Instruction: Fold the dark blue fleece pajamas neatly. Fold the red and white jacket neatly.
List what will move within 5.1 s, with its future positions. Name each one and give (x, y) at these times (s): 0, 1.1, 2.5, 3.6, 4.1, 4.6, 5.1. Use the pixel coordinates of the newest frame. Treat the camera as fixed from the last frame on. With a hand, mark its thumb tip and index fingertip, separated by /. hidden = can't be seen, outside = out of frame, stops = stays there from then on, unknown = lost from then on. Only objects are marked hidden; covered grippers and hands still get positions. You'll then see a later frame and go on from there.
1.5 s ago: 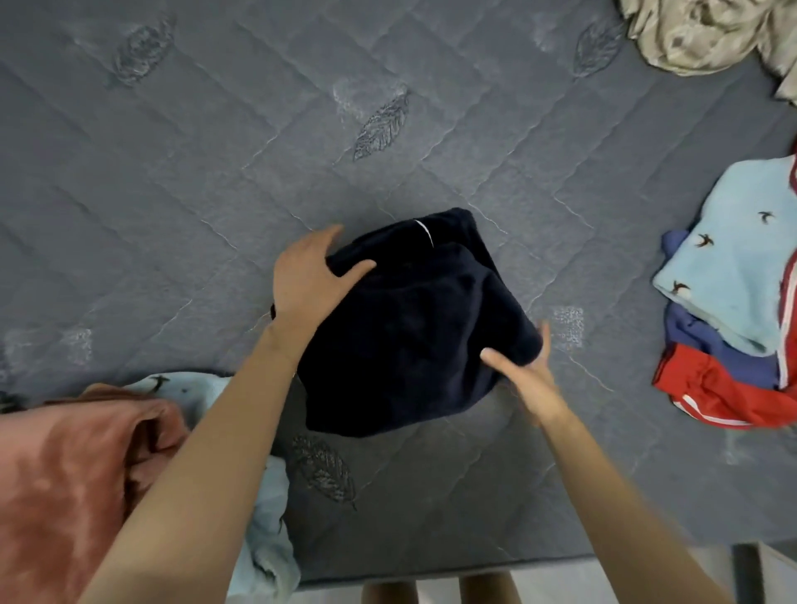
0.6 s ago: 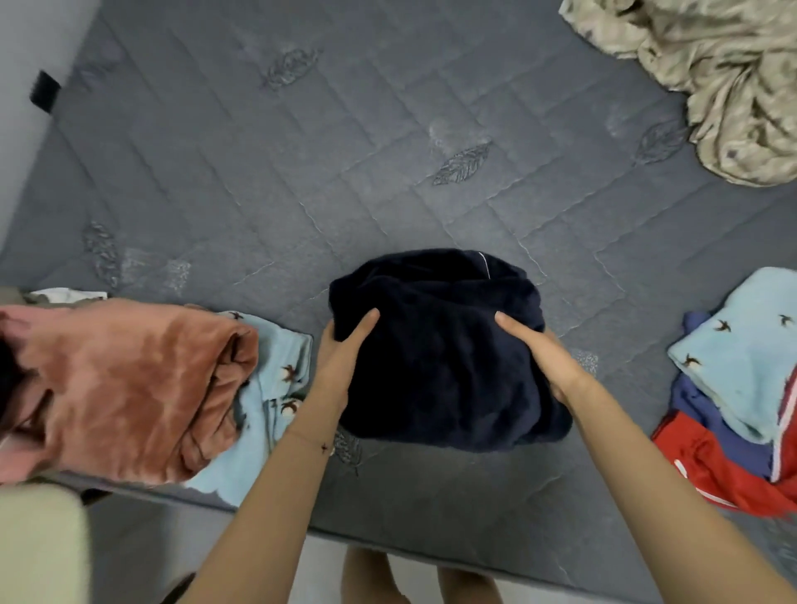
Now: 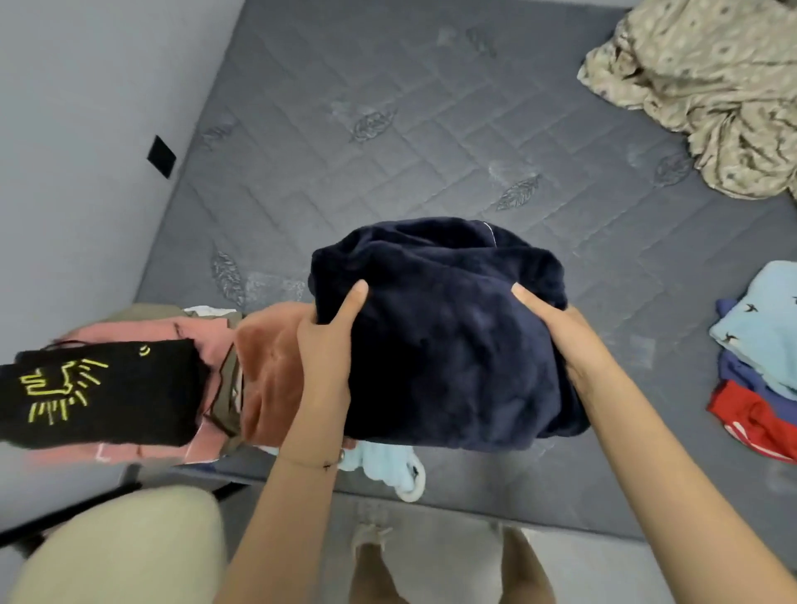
dark blue fleece pajamas: (446, 336) (320, 360) (321, 372) (316, 361) (299, 354) stops
left hand: (366, 285)/(358, 300) (226, 317)/(225, 328) (218, 361)/(210, 360) (205, 361)/(171, 347) (373, 366)/(350, 298) outside outside
right hand: (511, 288)/(504, 290) (343, 326)/(361, 329) (335, 377)/(372, 360) (349, 370)/(409, 351) (449, 394)/(510, 343) outside outside

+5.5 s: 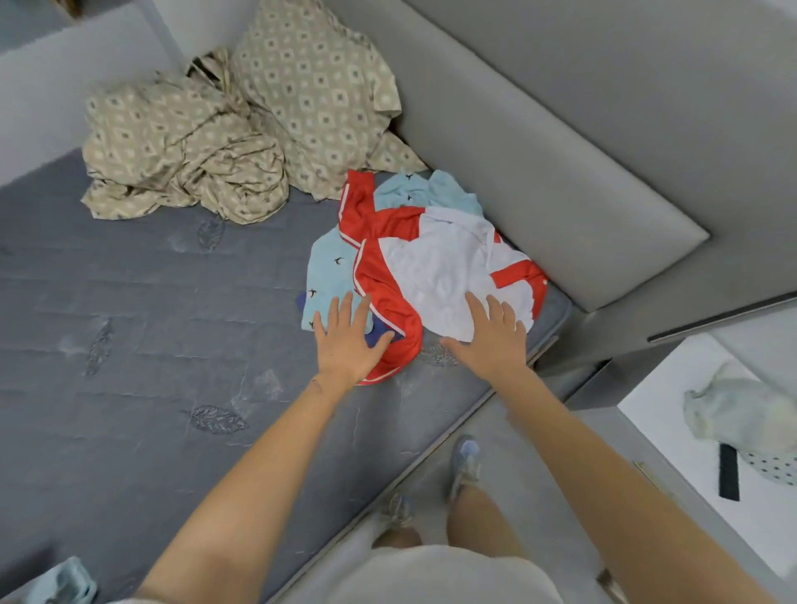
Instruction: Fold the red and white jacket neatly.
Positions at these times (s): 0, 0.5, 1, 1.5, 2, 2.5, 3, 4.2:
red and white zip jacket: (436, 268) (436, 268) (436, 268) (443, 270) (450, 258) (356, 279) (113, 469) outside
left hand: (389, 330)/(364, 294) (447, 260)/(420, 239) (434, 256)/(411, 237) (410, 252)/(402, 254) (424, 240)/(420, 250) (315, 255)/(310, 275) outside outside
right hand: (442, 334)/(471, 290) (495, 268)/(505, 233) (482, 268)/(496, 237) (469, 276)/(488, 246) (474, 247)/(477, 251) (380, 244)/(387, 247) (134, 350)/(138, 364) outside

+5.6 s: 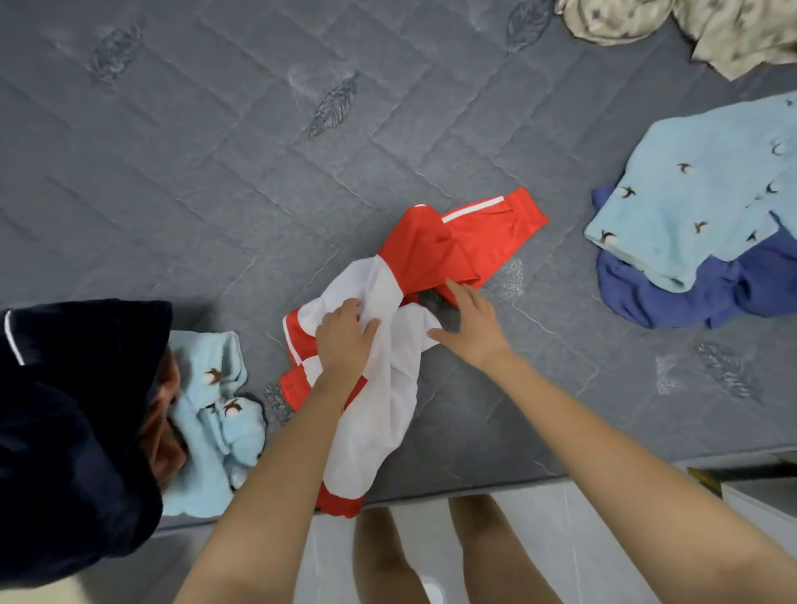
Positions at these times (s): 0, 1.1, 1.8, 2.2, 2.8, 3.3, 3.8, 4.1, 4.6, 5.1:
red and white zip jacket: (386, 342) (364, 405) (284, 422) (288, 437) (307, 468) (192, 388) (112, 394) hidden hidden hidden
left hand: (371, 314)/(355, 302) (356, 372)/(362, 351) (222, 359)/(269, 273) (245, 324)/(269, 308) (340, 299)/(333, 287) unknown
right hand: (428, 333)/(449, 281) (328, 445)/(358, 448) (304, 299)/(309, 261) (302, 297)/(345, 324) (372, 160)/(363, 215) (316, 271)/(341, 134) unknown

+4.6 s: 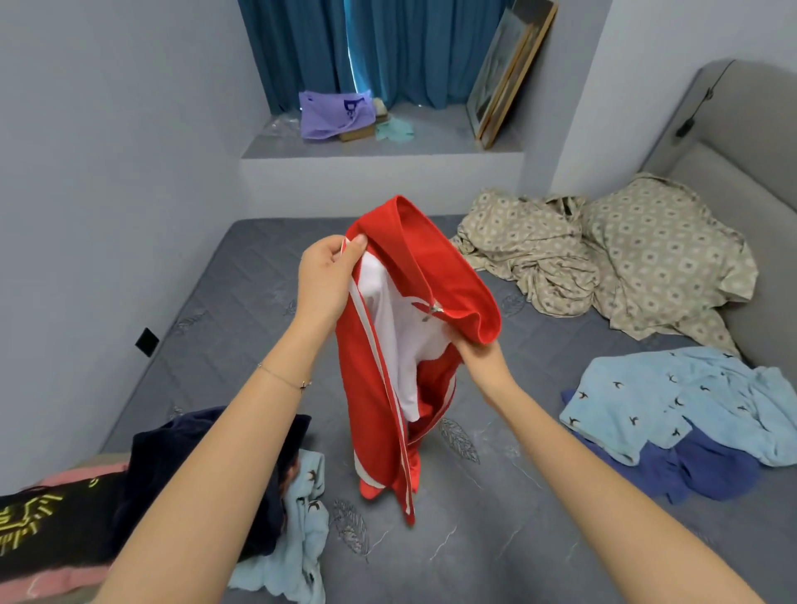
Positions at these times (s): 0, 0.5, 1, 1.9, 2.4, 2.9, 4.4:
red and white zip jacket: (401, 355) (424, 395) (472, 427) (451, 403) (447, 423) (453, 429) (472, 392)
left hand: (362, 238)/(348, 269) (350, 304)/(334, 327) (391, 303)/(371, 336) (409, 331)/(400, 341) (428, 374)/(424, 355) (472, 385)/(481, 374) (544, 369)/(543, 358)
right hand: (445, 329)/(443, 323) (470, 289)/(465, 313) (515, 288)/(555, 322) (482, 331)/(499, 345) (478, 369)/(488, 365) (493, 400)/(499, 407) (574, 371)/(577, 385)

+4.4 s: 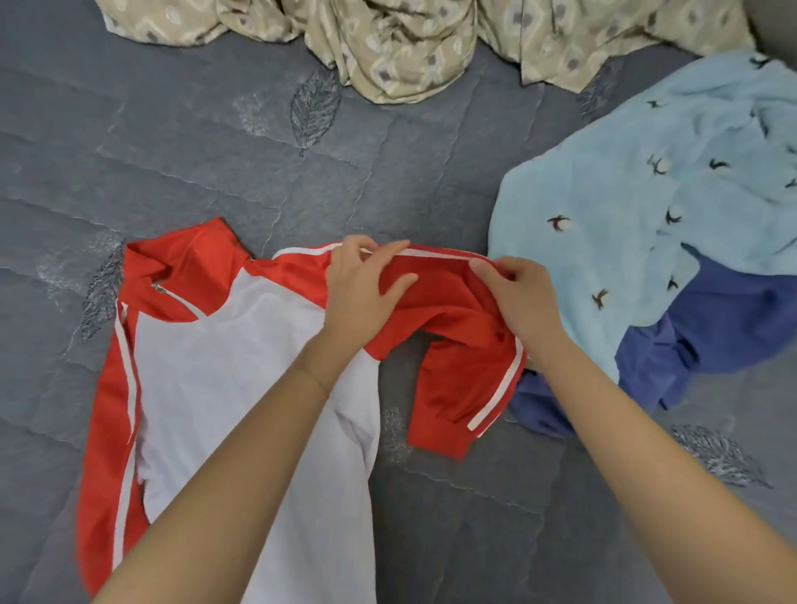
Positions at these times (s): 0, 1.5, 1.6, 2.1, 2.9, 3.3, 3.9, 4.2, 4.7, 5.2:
red and white zip jacket: (249, 436) (320, 376) (317, 380) (273, 428) (241, 485) (182, 534) (135, 539) (127, 534) (102, 539) outside
left hand: (408, 273)/(401, 242) (490, 214)/(483, 219) (487, 212)/(479, 205) (443, 292)/(429, 250) (115, 528)/(93, 512) outside outside outside outside outside
right hand: (473, 255)/(485, 290) (696, 250)/(671, 232) (701, 244)/(684, 225) (533, 278)/(547, 235) (159, 464)/(151, 400) (58, 525)/(17, 481) outside outside outside outside

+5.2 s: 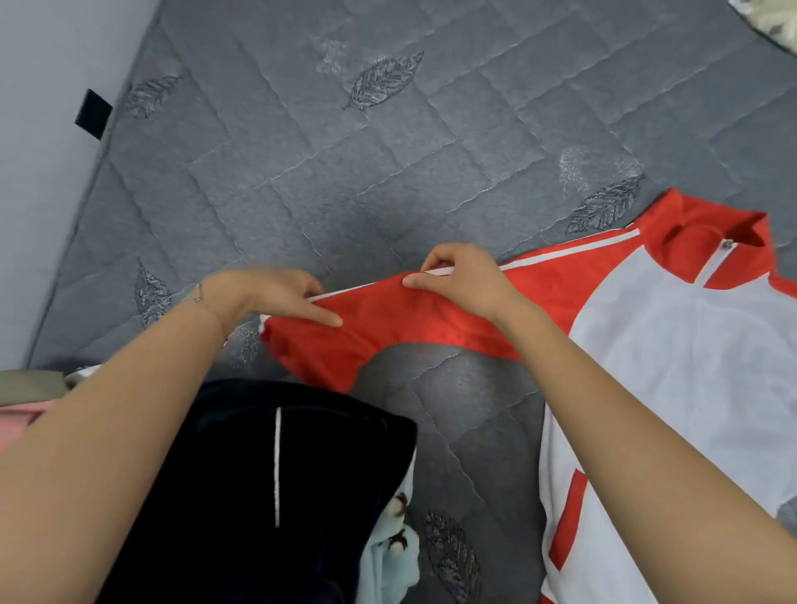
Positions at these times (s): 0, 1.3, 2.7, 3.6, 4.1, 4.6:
red and white zip jacket: (685, 411) (714, 471) (673, 462) (674, 473) (664, 464) (664, 464)
left hand: (346, 325)/(325, 322) (650, 464)/(635, 387) outside outside outside outside
right hand: (404, 278)/(422, 280) (679, 461)/(727, 404) (693, 593)/(673, 585) outside outside outside

